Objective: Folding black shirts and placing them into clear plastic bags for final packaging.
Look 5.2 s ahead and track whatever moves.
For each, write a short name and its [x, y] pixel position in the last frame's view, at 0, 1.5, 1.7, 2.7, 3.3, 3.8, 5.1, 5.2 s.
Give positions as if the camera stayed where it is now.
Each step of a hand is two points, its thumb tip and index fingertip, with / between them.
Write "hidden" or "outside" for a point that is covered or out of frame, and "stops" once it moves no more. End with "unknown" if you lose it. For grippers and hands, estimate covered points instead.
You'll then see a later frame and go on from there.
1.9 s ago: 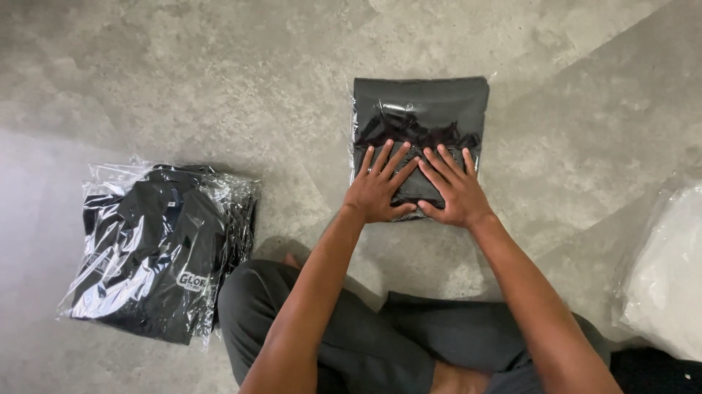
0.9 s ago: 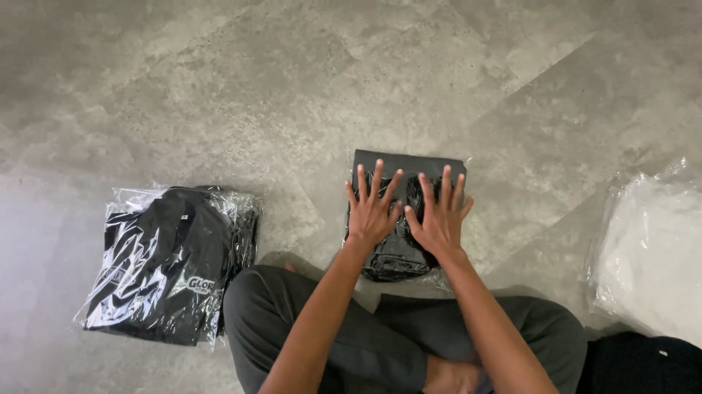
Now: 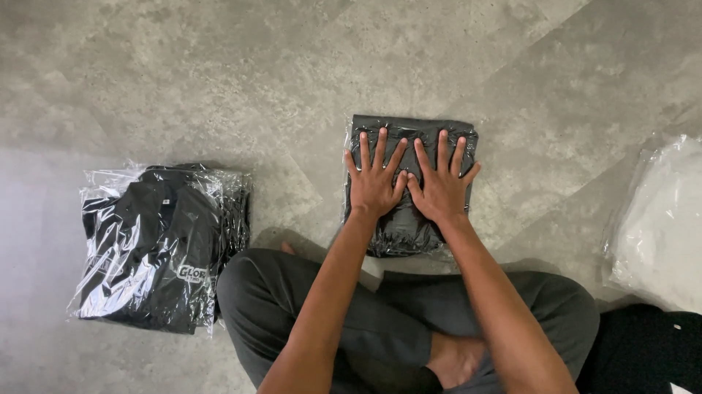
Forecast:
black shirt packed in clear plastic bag: [410, 186] [410, 180] [408, 174] [441, 182] [365, 171] [159, 240] [175, 252] [175, 252]
left hand: [402, 172]/[405, 141] [398, 196]/[396, 170] [417, 218]/[428, 226] [381, 177]/[384, 172] [315, 171]/[300, 143] [98, 259]/[84, 237] [180, 251]/[148, 227] [181, 251]/[148, 226]
right hand: [413, 174]/[418, 141] [452, 183]/[449, 176] [454, 158]/[482, 148] [506, 196]/[517, 193] [404, 173]/[439, 157] [195, 213]/[242, 175] [173, 255]/[165, 217] [170, 253]/[163, 216]

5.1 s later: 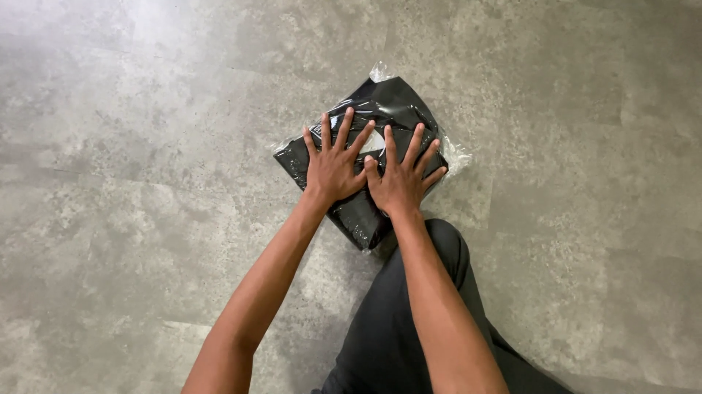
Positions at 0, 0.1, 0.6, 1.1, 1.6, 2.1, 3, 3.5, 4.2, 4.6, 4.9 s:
black shirt packed in clear plastic bag: [367, 160] [369, 159] [410, 170] stops
folded black collared shirt: outside outside outside outside outside outside outside outside [588, 299] [608, 304] [608, 304]
left hand: [371, 162]/[372, 124] [371, 162]/[372, 123] [375, 166]/[372, 127] [545, 298]/[573, 288] outside outside outside outside [515, 266]/[520, 236] [588, 347]/[622, 334] outside
right hand: [368, 161]/[389, 130] [369, 158]/[390, 129] [389, 172]/[402, 140] [532, 345]/[537, 324] outside outside outside outside [573, 314]/[578, 321] outside outside

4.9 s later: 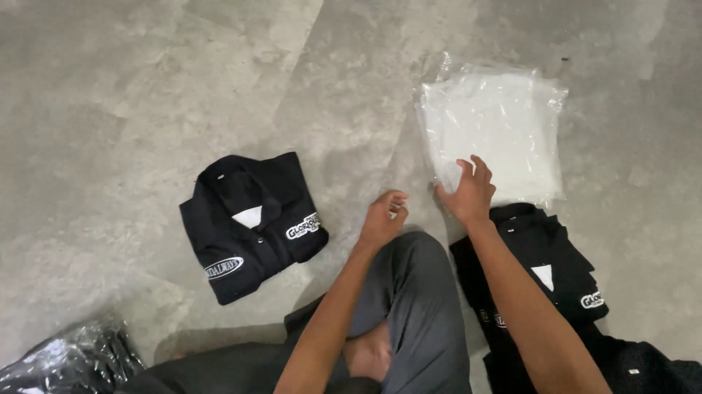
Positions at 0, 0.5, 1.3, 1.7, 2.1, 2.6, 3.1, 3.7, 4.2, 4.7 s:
clear plastic bag: [491, 136] [503, 142] [355, 173] [223, 210] [184, 246] [197, 241] [195, 241] [204, 234] [197, 239] [201, 235]
left hand: [406, 209]/[408, 196] [446, 215]/[433, 200] [293, 176]/[294, 170] [171, 211]/[163, 209] [204, 216]/[191, 208] [287, 220]/[273, 196] stops
right hand: [440, 186]/[460, 164] [428, 177]/[432, 179] [414, 164]/[436, 141] [316, 190]/[330, 171] [306, 209]/[316, 200] [318, 230]/[319, 214] [318, 228]/[318, 229] [338, 205]/[336, 209] [307, 217]/[312, 206] [335, 184]/[334, 185]

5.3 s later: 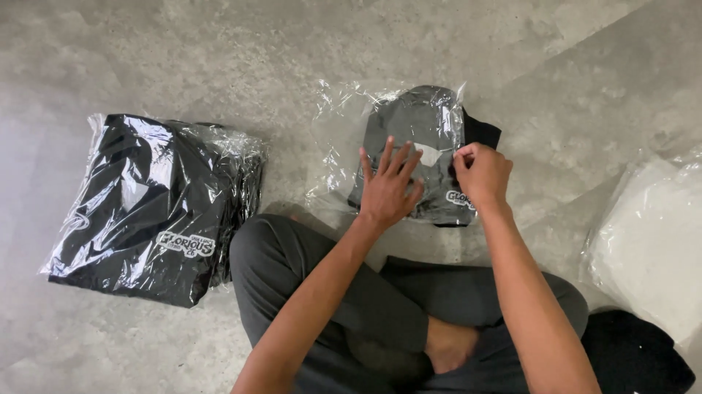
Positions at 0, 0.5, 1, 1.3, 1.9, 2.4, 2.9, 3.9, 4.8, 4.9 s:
folded black collared shirt: [423, 160] [423, 160] [423, 160] [423, 160] [423, 160] [423, 160] [423, 160] [423, 160] [455, 176] [464, 180]
clear plastic bag: [388, 155] [374, 155] [375, 158] [378, 157] [381, 160] [378, 158] [380, 160] [381, 162] [348, 161] [344, 162]
left hand: [418, 178]/[420, 150] [416, 161]/[424, 135] [417, 163]/[425, 135] [418, 163]/[425, 134] [417, 164]/[424, 136] [416, 163]/[422, 135] [414, 162]/[421, 134] [411, 185]/[415, 160] [378, 164]/[375, 139] [376, 166]/[373, 141]
right hand: [459, 157]/[460, 160] [463, 168]/[459, 167] [444, 140]/[449, 143] [471, 132]/[464, 135] [469, 118]/[468, 114] [435, 116]/[451, 105] [469, 107]/[468, 114] [451, 184]/[458, 175] [478, 197]/[488, 190] [486, 201]/[497, 192]

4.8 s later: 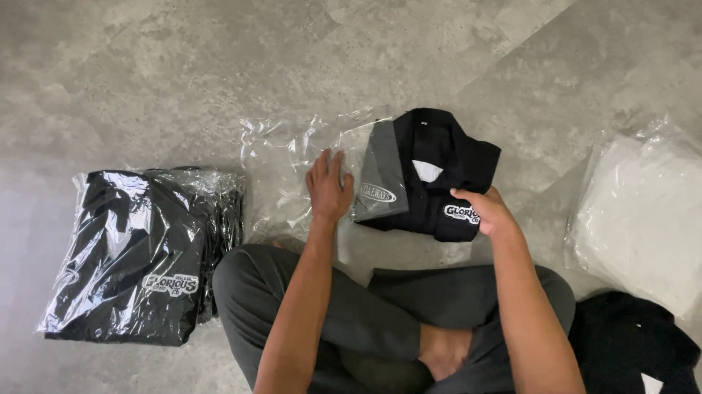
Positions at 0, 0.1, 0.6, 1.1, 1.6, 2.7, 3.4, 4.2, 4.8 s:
folded black collared shirt: [428, 177] [437, 180] [517, 135] [469, 148] [458, 172] [466, 185] [453, 187] [422, 190] [452, 200]
clear plastic bag: [320, 177] [316, 179] [317, 178] [319, 178] [318, 176] [316, 166] [310, 162] [298, 164] [329, 136]
left hand: [349, 176]/[342, 153] [348, 179]/[341, 155] [348, 180]/[340, 157] [349, 182]/[342, 157] [348, 181]/[341, 156] [379, 186]/[377, 160] [408, 192]/[376, 158] [405, 188]/[373, 160] [378, 192]/[375, 157]
right hand: [452, 194]/[462, 185] [460, 196]/[472, 187] [560, 144]/[562, 126] [468, 181]/[456, 154] [463, 185]/[466, 181] [460, 192]/[504, 173] [442, 195]/[486, 172] [407, 202]/[453, 163] [446, 211]/[470, 184]

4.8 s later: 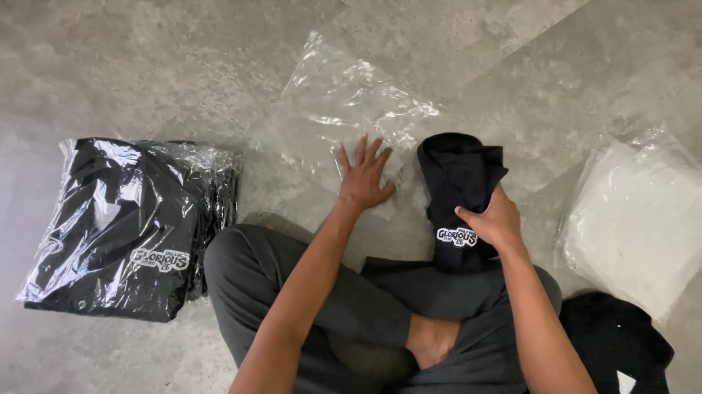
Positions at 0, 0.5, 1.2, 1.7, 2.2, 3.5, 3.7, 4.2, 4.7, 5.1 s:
folded black collared shirt: [463, 199] [447, 185] [431, 200] [422, 215] [416, 219] [391, 150] [390, 148] [391, 133] [399, 129] [414, 115]
clear plastic bag: [342, 125] [368, 107] [374, 107] [375, 117] [353, 122] [364, 88] [366, 96] [369, 98] [378, 93] [397, 91]
left hand: [389, 186]/[387, 150] [387, 185]/[382, 170] [377, 148]/[377, 146] [392, 161]/[393, 157] [397, 166]/[399, 161] [347, 148]/[347, 135] [341, 181]/[315, 170] [351, 194]/[345, 174] [345, 187]/[334, 158] [358, 187]/[356, 163]
right hand: [457, 209]/[483, 183] [446, 202]/[477, 174] [430, 217]/[457, 179] [425, 217]/[423, 189] [407, 220]/[411, 170] [398, 155]/[401, 152] [398, 152]/[402, 149] [395, 143]/[405, 136] [402, 138]/[414, 125] [410, 118]/[430, 101]

